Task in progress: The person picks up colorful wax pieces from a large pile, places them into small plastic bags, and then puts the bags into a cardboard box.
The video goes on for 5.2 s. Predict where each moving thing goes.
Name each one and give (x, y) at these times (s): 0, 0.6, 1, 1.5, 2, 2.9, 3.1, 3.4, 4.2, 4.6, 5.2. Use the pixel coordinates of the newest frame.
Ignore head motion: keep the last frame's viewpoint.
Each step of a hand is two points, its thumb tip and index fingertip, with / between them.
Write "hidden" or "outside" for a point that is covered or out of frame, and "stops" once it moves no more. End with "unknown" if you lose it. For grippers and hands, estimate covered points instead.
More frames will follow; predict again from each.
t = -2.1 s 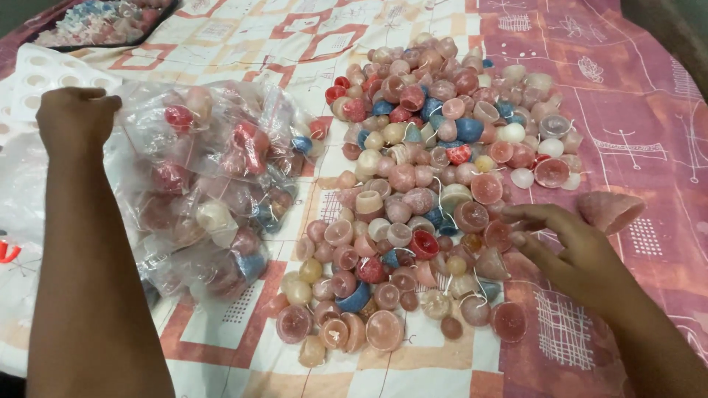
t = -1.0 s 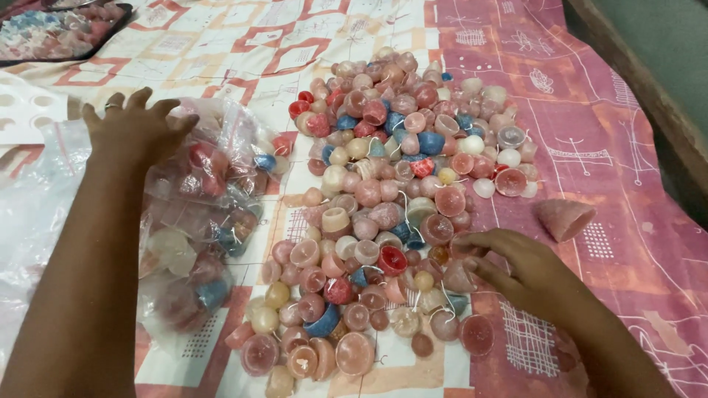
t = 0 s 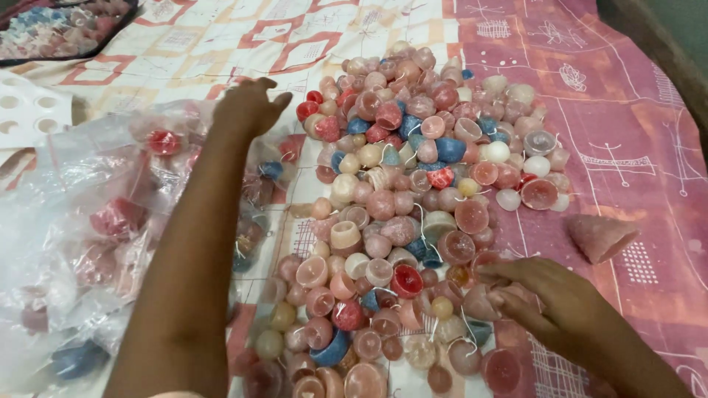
bright red wax cup: (308, 112) (322, 106) (331, 102) (369, 217) stops
small red wax cup: (314, 98) (332, 88) (344, 80) (431, 248) stops
dark rose wax cup with wick: (326, 128) (326, 128) (326, 128) (326, 128) (332, 128) (424, 273) stops
left hand: (288, 97)/(268, 84) (323, 99)/(313, 98) (352, 88)/(344, 81) (333, 105)/(322, 94) (333, 138)/(330, 120) (326, 116)/(327, 66) (331, 123)/(337, 79) (331, 128)/(337, 86) (330, 127)/(331, 94) (331, 124)/(330, 96) (327, 115)/(320, 97)
right hand: (492, 295)/(486, 267) (493, 312)/(480, 286) (499, 308)/(484, 285) (500, 315)/(487, 288) (500, 312)/(482, 291) (500, 311)/(490, 292) (496, 316)/(491, 294) (496, 314)/(492, 293) (498, 318)/(494, 299) stops

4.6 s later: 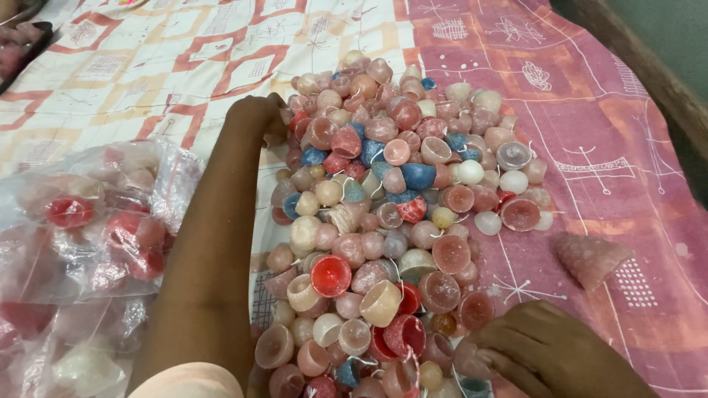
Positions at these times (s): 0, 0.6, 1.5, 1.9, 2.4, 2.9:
left hand: (280, 145)/(275, 113) (272, 137)/(263, 116) (313, 69)/(301, 43) (325, 74)/(318, 75) (321, 85)/(311, 84) (354, 122)/(363, 112)
right hand: (489, 363)/(482, 341) (490, 366)/(483, 340) (483, 367)/(475, 344) (475, 370)/(466, 345) (479, 364)/(469, 340) (493, 343)/(483, 323)

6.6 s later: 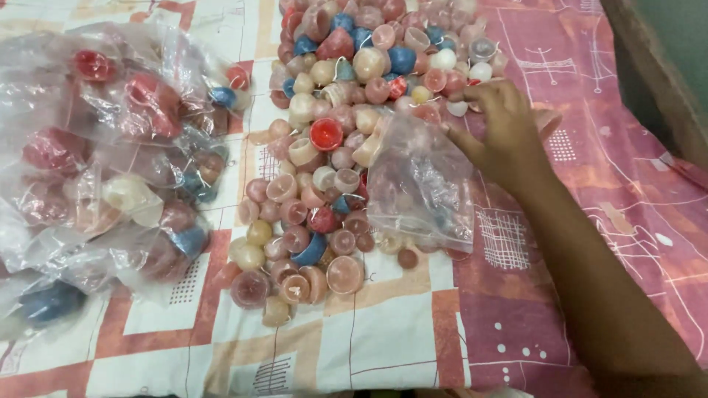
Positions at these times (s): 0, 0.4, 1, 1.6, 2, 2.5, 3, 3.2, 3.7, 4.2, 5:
clear zip bag: (420, 186) (413, 178) (408, 114) (401, 107) (426, 125) (408, 117) (399, 94) (405, 109) (434, 126) (416, 79) (426, 105)
right hand: (441, 144)/(447, 109) (426, 250)/(410, 193) (459, 160)/(470, 147) (429, 198)/(424, 179) (426, 213)/(421, 170) (425, 186)/(423, 177) (362, 306)/(341, 265) (369, 311)/(351, 265) (425, 176)/(454, 124) (439, 165)/(439, 140) (430, 228)/(470, 195)

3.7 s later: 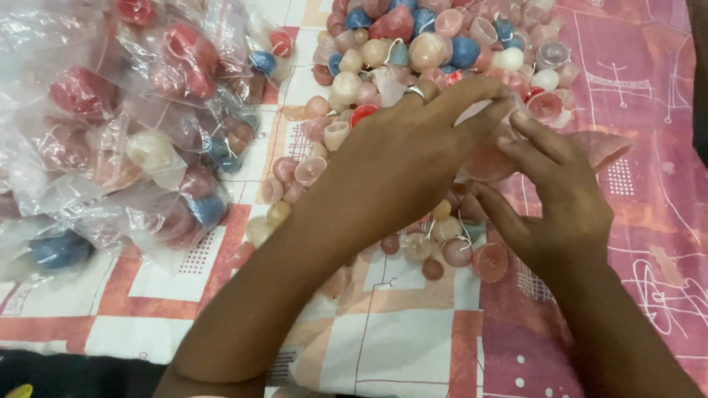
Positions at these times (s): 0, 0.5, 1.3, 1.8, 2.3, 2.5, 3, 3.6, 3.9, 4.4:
clear zip bag: (487, 138) (478, 86) (482, 115) (472, 112) (468, 121) (472, 116) (471, 117) (462, 95) (468, 104) (462, 118)
round speckled red wax piece: hidden hidden (508, 215) (435, 125) (433, 131) (436, 127) (438, 126) (432, 109) (435, 120) (438, 121)
pale pink wax cone: (474, 212) (474, 212) (474, 212) (474, 212) (478, 213) (486, 214) (520, 214) hidden hidden hidden
left hand: (457, 172)/(501, 100) (412, 108)/(458, 33) (414, 133)/(472, 71) (409, 131)/(459, 71) (407, 134)/(458, 72) (406, 142)/(458, 72) (403, 145)/(459, 76) (401, 110)/(439, 57) (405, 115)/(440, 61) (413, 126)/(443, 74)
right hand: (468, 190)/(513, 139) (480, 180)/(484, 154) (471, 248)/(523, 219) (495, 269)/(495, 226) (486, 251)/(482, 210) (489, 241)/(492, 199) (519, 241)/(530, 195) (515, 120)/(526, 88) (548, 97)/(545, 86) (541, 122)/(552, 98)

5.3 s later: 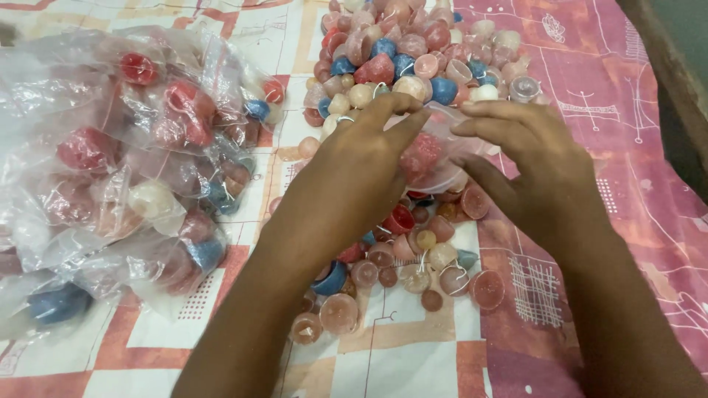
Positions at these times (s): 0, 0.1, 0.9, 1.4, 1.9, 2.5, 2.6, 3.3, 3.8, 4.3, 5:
clear zip bag: (434, 153) (432, 153) (469, 209) (469, 214) (490, 221) (486, 217) (485, 218) (467, 237) (460, 230) (450, 246) (373, 146)
left hand: (400, 167)/(424, 110) (393, 165)/(420, 111) (429, 200)/(406, 176) (466, 183)/(450, 165) (487, 189)/(473, 174) (477, 196)/(475, 164) (475, 191)/(475, 163) (460, 234)/(439, 204) (425, 216)/(460, 180) (446, 249)/(432, 211) (333, 123)/(322, 131)
right hand: (451, 171)/(459, 130) (455, 177)/(462, 132) (522, 192)/(525, 164) (508, 188)/(517, 166) (498, 194)/(509, 177) (533, 191)/(530, 163) (533, 194)/(528, 169) (517, 219)/(515, 203) (503, 218)/(500, 188) (473, 239)/(471, 217) (535, 170)/(541, 140)

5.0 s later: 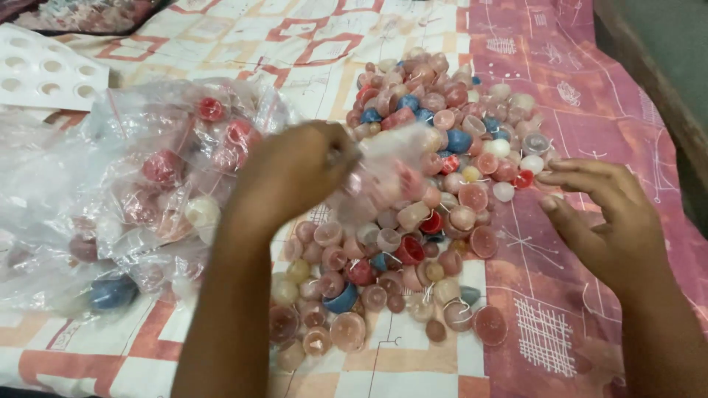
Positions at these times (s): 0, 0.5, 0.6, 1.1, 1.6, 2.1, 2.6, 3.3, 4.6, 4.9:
clear zip bag: (385, 175) (284, 163) (286, 160) (280, 137) (278, 123) (270, 127) stops
left hand: (355, 156)/(346, 163) (261, 145)/(251, 152) (267, 153)/(256, 151) (296, 141)/(297, 124) (290, 125)/(289, 111) (355, 123)/(346, 127) (340, 143)/(339, 133) (340, 166)/(338, 128) (367, 163)/(378, 123) (378, 171)/(406, 153)
right hand: (538, 208)/(544, 181) (527, 217)/(523, 197) (522, 220)/(521, 202) (516, 222)/(514, 207) (516, 223)/(517, 209) (515, 222)/(512, 208) (515, 224)/(512, 211) (512, 225)/(509, 212) (506, 226)/(498, 211) (506, 227)/(500, 212)

